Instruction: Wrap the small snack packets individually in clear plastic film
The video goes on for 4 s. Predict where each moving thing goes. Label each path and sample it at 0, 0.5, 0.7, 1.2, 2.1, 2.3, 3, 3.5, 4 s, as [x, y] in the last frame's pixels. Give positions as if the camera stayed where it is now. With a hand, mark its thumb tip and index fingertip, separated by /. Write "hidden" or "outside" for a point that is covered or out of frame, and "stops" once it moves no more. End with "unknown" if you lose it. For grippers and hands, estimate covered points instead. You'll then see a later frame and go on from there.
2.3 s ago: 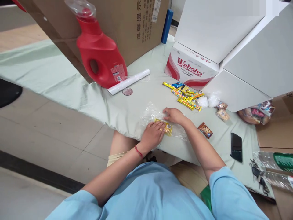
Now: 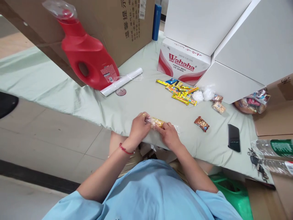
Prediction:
yellow snack packet: [157, 123] [159, 124] [159, 124] [153, 121] [159, 129] [164, 132] [216, 108] [219, 109] [219, 109]
clear plastic film sheet: [159, 124] [163, 126] [162, 126] [153, 121] [159, 130] [164, 133] [216, 108] [219, 109] [219, 109]
left hand: [149, 123]/[151, 121] [159, 136]/[163, 125] [159, 135]/[164, 125] [149, 141]/[155, 134] [159, 128]/[157, 130] [166, 134]/[161, 135] [142, 121]/[144, 122] stops
right hand: [160, 131]/[153, 128] [174, 131]/[175, 126] [173, 129]/[172, 129] [147, 123]/[151, 120] [167, 129]/[164, 125] [169, 134]/[166, 128] [217, 110]/[220, 112] [204, 105]/[202, 103] unknown

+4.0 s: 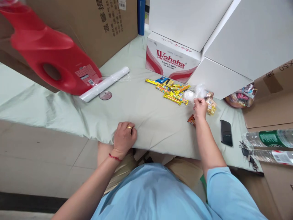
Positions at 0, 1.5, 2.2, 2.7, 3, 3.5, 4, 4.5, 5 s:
clear plastic film sheet: hidden [160, 116] [175, 108] [171, 120] [169, 119] [167, 117] [167, 117] [164, 119] [160, 121]
crumpled plastic film wad: hidden hidden [183, 107] [181, 114] [194, 101] stops
left hand: [133, 128]/[136, 127] [163, 118]/[161, 121] [162, 116]/[158, 114] [161, 118]/[160, 122] [160, 116]/[157, 123] [157, 115]/[158, 125] [160, 119]/[157, 111] [152, 114]/[153, 117] [154, 115]/[157, 121]

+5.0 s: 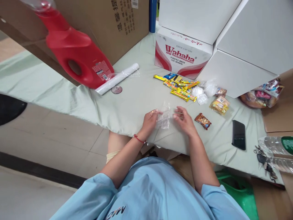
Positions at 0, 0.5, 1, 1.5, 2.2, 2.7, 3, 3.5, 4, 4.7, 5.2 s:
clear plastic film sheet: [165, 116] [167, 118] [167, 125] [170, 122] [164, 121] [158, 121] [162, 122] [167, 124] [161, 120] [168, 123] [163, 123]
left hand: [159, 109]/[162, 116] [148, 109]/[161, 114] [148, 113]/[163, 116] [147, 110]/[159, 113] [149, 113]/[156, 112] [131, 129]/[128, 124] [142, 120]/[137, 113] [165, 121]/[167, 120] [140, 111]/[140, 109] [150, 122]/[153, 113] [141, 120]/[145, 110]
right hand: [172, 117]/[175, 108] [179, 123]/[181, 119] [180, 135]/[177, 125] [195, 133]/[196, 125] [160, 117]/[164, 109] [179, 126]/[179, 126] [182, 128]/[182, 128] [178, 122]/[179, 115] [182, 114]/[183, 117] [197, 121]/[197, 119] [195, 136]/[193, 130]

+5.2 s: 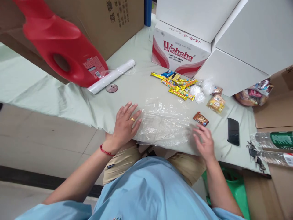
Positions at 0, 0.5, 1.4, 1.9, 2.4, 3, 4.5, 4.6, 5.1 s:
clear plastic film sheet: [164, 122] [164, 122] [164, 122] [164, 122] [164, 122] [162, 128] [168, 120] [170, 120] [166, 115]
brown snack packet: [201, 119] [203, 120] [159, 125] [173, 116] [163, 118] [163, 118] [163, 118] [163, 118] [159, 117]
left hand: [140, 120]/[144, 111] [150, 121]/[153, 111] [150, 121]/[153, 111] [150, 121]/[152, 111] [148, 121]/[151, 110] [136, 139]/[143, 133] [148, 121]/[156, 112] [151, 119]/[162, 109] [147, 116]/[156, 113]
right hand: [194, 135]/[192, 129] [202, 122]/[205, 116] [155, 131]/[159, 116] [174, 120]/[172, 114] [168, 123]/[167, 113] [181, 144]/[178, 141] [157, 102]/[158, 104] [156, 102]/[155, 103] [172, 105]/[168, 104]

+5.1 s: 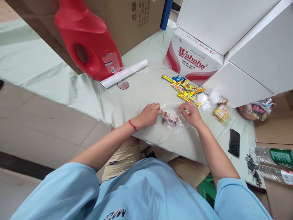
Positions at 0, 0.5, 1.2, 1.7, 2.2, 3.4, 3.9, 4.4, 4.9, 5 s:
clear plastic film sheet: [173, 117] [169, 114] [167, 112] [164, 112] [164, 113] [165, 112] [167, 113] [165, 116] [174, 120] [173, 119]
left hand: [154, 116]/[163, 115] [153, 113]/[152, 115] [151, 112]/[150, 116] [150, 112]/[148, 118] [150, 111]/[149, 118] [165, 122]/[174, 117] [166, 121]/[170, 117] [151, 115]/[153, 111] [170, 117]/[162, 110] [167, 117]/[161, 108]
right hand: [181, 109]/[177, 107] [174, 114]/[173, 116] [173, 108]/[174, 111] [165, 122]/[166, 116] unknown

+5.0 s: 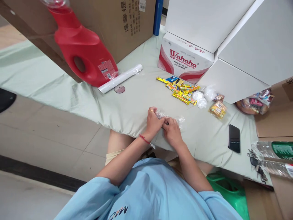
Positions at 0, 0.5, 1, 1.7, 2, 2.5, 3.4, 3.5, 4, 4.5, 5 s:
clear plastic film sheet: [168, 118] [168, 120] [163, 117] [156, 123] [166, 131] [161, 128] stops
blue snack packet: [173, 79] [173, 79] [173, 79] [173, 79] [173, 79] [173, 79] [172, 100] [168, 118] [165, 118] [163, 120] [162, 121]
left hand: [163, 117]/[156, 108] [161, 119]/[162, 118] [144, 106]/[146, 113] [130, 127]/[133, 119] [158, 123]/[164, 123] [149, 117]/[152, 110] [150, 118]/[153, 111] [150, 118]/[153, 111] [150, 118]/[152, 111] [150, 118]/[152, 111] [147, 119]/[150, 109]
right hand: [165, 127]/[158, 124] [165, 127]/[157, 124] [178, 110]/[176, 107] [179, 122]/[174, 121] [174, 136]/[169, 134] [195, 130]/[191, 131] [171, 99]/[170, 97] [168, 114]/[165, 114] [163, 122]/[161, 113] [163, 125]/[159, 115] [162, 126]/[160, 113]

